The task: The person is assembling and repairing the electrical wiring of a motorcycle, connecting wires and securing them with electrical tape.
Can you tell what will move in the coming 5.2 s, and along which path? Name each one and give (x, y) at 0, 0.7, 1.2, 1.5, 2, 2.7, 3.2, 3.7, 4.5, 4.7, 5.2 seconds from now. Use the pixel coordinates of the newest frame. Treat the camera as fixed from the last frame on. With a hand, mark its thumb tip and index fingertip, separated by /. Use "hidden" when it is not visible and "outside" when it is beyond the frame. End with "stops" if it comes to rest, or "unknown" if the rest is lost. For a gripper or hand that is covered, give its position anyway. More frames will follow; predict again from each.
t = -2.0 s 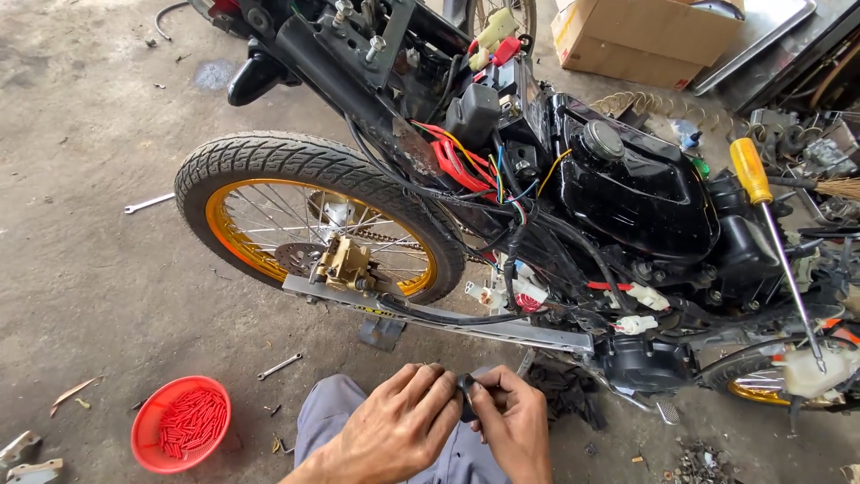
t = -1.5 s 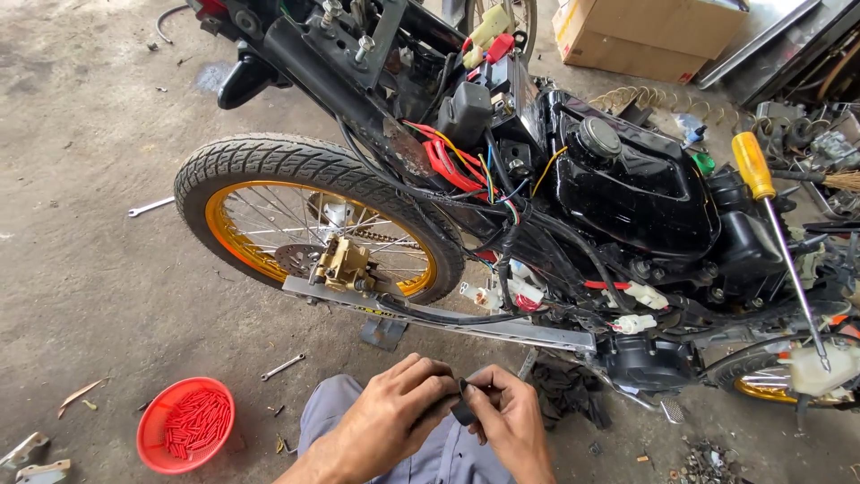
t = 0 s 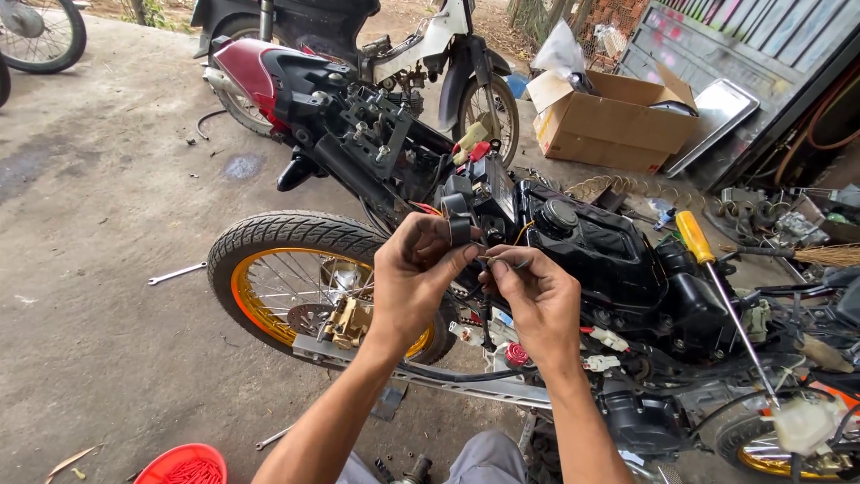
roll of black electrical tape: (458, 230) (485, 232) (484, 231) (450, 230) (426, 267) (471, 245) (466, 291) (488, 270) (513, 238) (498, 234) (478, 255)
black-sleeved bundle of colored wires: (485, 263) (500, 272) (494, 270) (488, 270) (473, 267) (462, 271) (456, 277) (459, 283) (462, 266) stops
left hand: (478, 249)/(462, 235) (497, 258)/(491, 256) (486, 261)/(486, 250) (454, 265)/(450, 249) (442, 294)/(441, 273) (468, 271)/(482, 260) (468, 327)/(463, 312) (483, 299)/(480, 262) (512, 252)/(527, 223) (501, 248)/(505, 219) (475, 282)/(482, 219)
right hand: (495, 263)/(488, 264) (502, 287)/(517, 260) (492, 273)/(499, 256) (483, 274)/(487, 264) (487, 274)/(476, 256) (487, 270)/(484, 244) (479, 275)/(478, 257) (491, 271)/(484, 259) (495, 267)/(491, 262) (499, 267)/(498, 261) (502, 257)/(502, 244)

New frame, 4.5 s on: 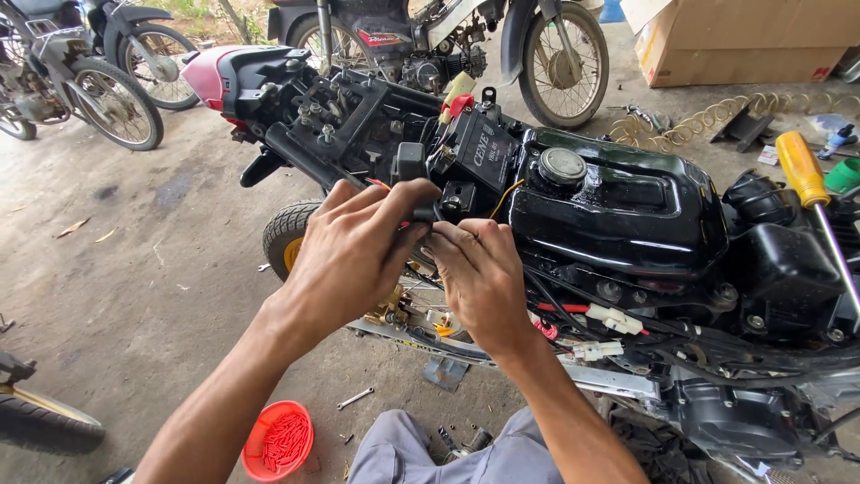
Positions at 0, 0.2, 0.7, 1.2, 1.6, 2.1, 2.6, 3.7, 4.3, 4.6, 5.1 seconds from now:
roll of black electrical tape: (422, 214) (422, 210) (398, 236) (405, 209) (384, 236) (373, 228) (371, 229) (373, 231) (373, 239) (385, 263) (403, 222)
black-sleeved bundle of colored wires: (425, 245) (425, 243) (425, 239) (411, 250) (409, 244) (376, 246) (396, 241) (397, 239) (400, 248) (406, 242) (422, 253)
left hand: (426, 230)/(435, 194) (428, 225)/(428, 191) (404, 265)/(392, 195) (395, 255)/(392, 209) (394, 266)/(386, 204) (398, 259)/(352, 193) (394, 247)/(372, 195) (390, 250)/(371, 201) (383, 260)/(373, 222) (389, 294)/(373, 287) (385, 231)/(394, 192)
right hand: (428, 247)/(423, 241) (430, 247)/(429, 240) (426, 235)/(427, 221) (419, 246)/(418, 234) (417, 244)/(415, 226) (374, 230)/(377, 211) (405, 223)/(404, 218) (406, 240)/(398, 218) (409, 243)/(404, 233) (407, 241)/(408, 233) (426, 257)/(426, 242)

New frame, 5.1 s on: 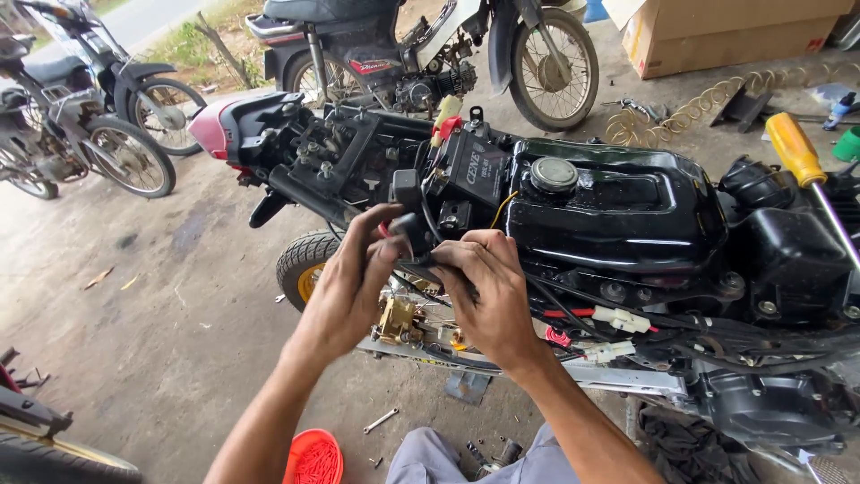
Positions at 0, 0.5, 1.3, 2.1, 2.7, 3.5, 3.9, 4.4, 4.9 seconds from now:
roll of black electrical tape: (408, 238) (410, 264) (388, 247) (381, 244) (387, 252) (398, 229) (397, 220) (397, 222) (392, 216)
black-sleeved bundle of colored wires: (430, 265) (423, 266) (412, 267) (414, 263) (419, 271) (413, 264) (420, 256) (423, 259) (413, 255)
left hand: (392, 248)/(397, 211) (392, 290)/(379, 268) (396, 269)/(397, 258) (387, 271)/(405, 258) (392, 294)/(408, 280) (397, 267)/(404, 255) (401, 255)/(411, 244) (395, 256)/(404, 257) (392, 255)/(400, 248)
right hand: (434, 268)/(432, 254) (417, 275)/(416, 255) (418, 261)/(410, 256) (423, 264)/(413, 239) (428, 280)/(427, 258) (424, 265)/(411, 265) (430, 263)/(419, 236) (436, 261)/(424, 247) (422, 260)/(415, 243)

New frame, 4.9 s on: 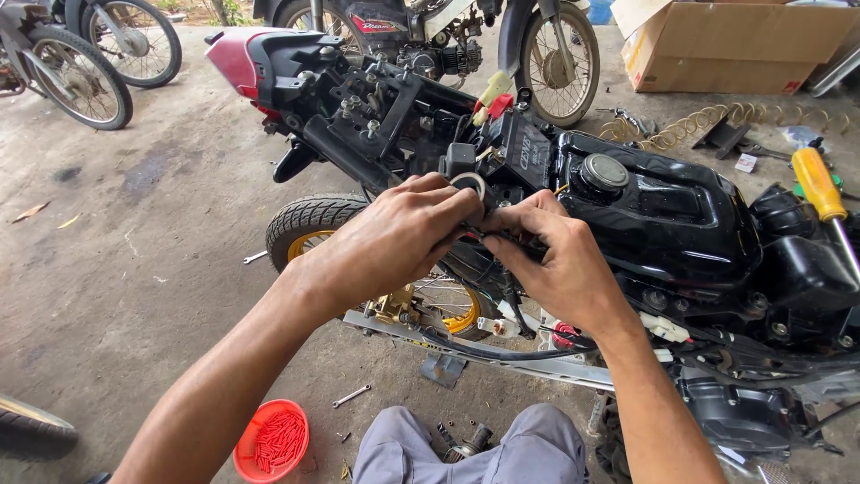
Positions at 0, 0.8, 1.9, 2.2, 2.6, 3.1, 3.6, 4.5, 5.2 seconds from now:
roll of black electrical tape: (469, 192) hidden (494, 214) (479, 235) (502, 245) (486, 210) (485, 208) hidden (459, 259)
black-sleeved bundle of colored wires: (478, 237) (481, 233) (480, 249) (516, 239) (510, 241) (503, 243) (504, 233) (499, 239) (493, 242)
left hand: (463, 234)/(471, 228) (472, 233)/(472, 227) (477, 240)/(475, 211) (474, 272)/(484, 250) (480, 284)/(467, 258) (488, 261)/(502, 221) (493, 215)/(491, 219) (493, 231)/(472, 230) (468, 241)/(471, 244)
right hand: (489, 244)/(483, 225) (474, 234)/(478, 220) (480, 248)/(484, 241) (509, 241)/(514, 230) (481, 246)/(491, 238) (502, 252)/(498, 228) (507, 243)/(511, 218) (505, 240)/(527, 233) (436, 274)/(439, 269)

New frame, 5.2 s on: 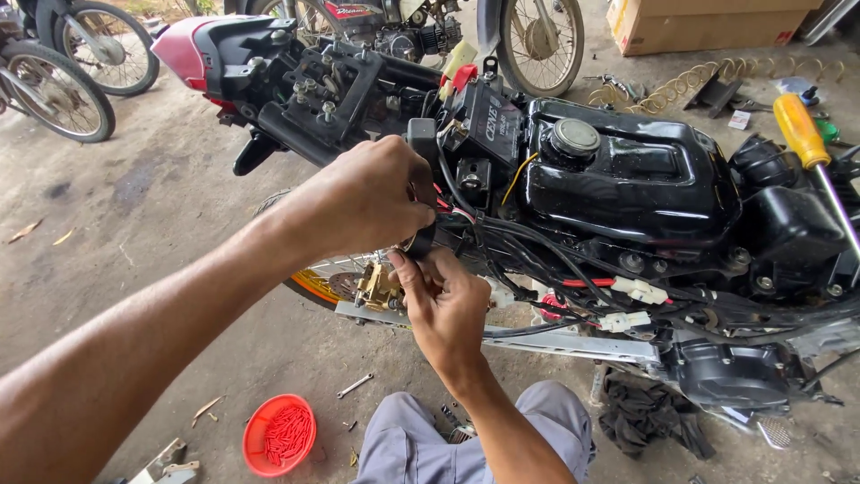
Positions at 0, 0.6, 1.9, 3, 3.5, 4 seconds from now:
roll of black electrical tape: (418, 242) (461, 245) hidden (471, 159) (457, 206) (446, 246)
black-sleeved bundle of colored wires: (449, 222) (441, 219) (497, 250) (466, 224) (459, 219) (453, 213)
left hand: (420, 223)/(427, 225) (417, 222)/(423, 228) (444, 232)/(488, 217) (433, 216)/(438, 215) (462, 226)/(492, 210) (426, 203)/(426, 212)
right hand: (394, 260)/(398, 254) (470, 280)/(461, 268) (427, 289)/(439, 247) (496, 150)/(478, 151) (484, 152)/(473, 160) (426, 280)/(452, 248)

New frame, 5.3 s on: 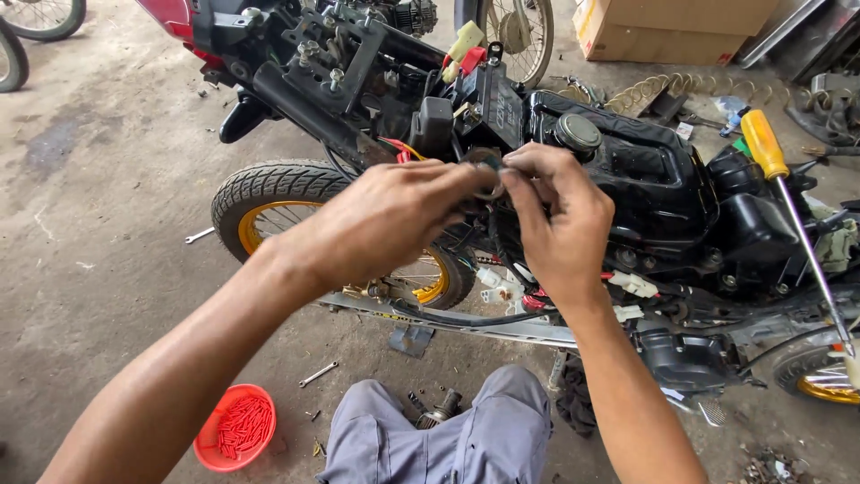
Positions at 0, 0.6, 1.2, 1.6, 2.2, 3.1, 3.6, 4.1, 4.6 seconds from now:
roll of black electrical tape: (484, 173) (455, 220) (448, 229) (458, 246) (478, 393) hidden hidden hidden hidden
black-sleeved bundle of colored wires: (493, 215) (484, 208) (467, 200) (458, 202) (452, 205) (460, 211) (458, 215) (458, 207) (458, 205)
left hand: (467, 212)/(497, 167) (459, 228)/(467, 187) (472, 250)/(435, 178) (494, 262)/(460, 227) (486, 418)/(513, 379) (371, 283)/(377, 258) (433, 211)/(433, 205) (436, 206)/(420, 196) (424, 201)/(426, 202)
right hand: (504, 175)/(510, 165) (481, 208)/(490, 199) (471, 200)/(464, 193) (475, 206)/(464, 195) (466, 217)/(454, 195) (466, 226)/(458, 191) (472, 222)/(474, 194) (473, 210)/(483, 205) (453, 162)/(443, 161)

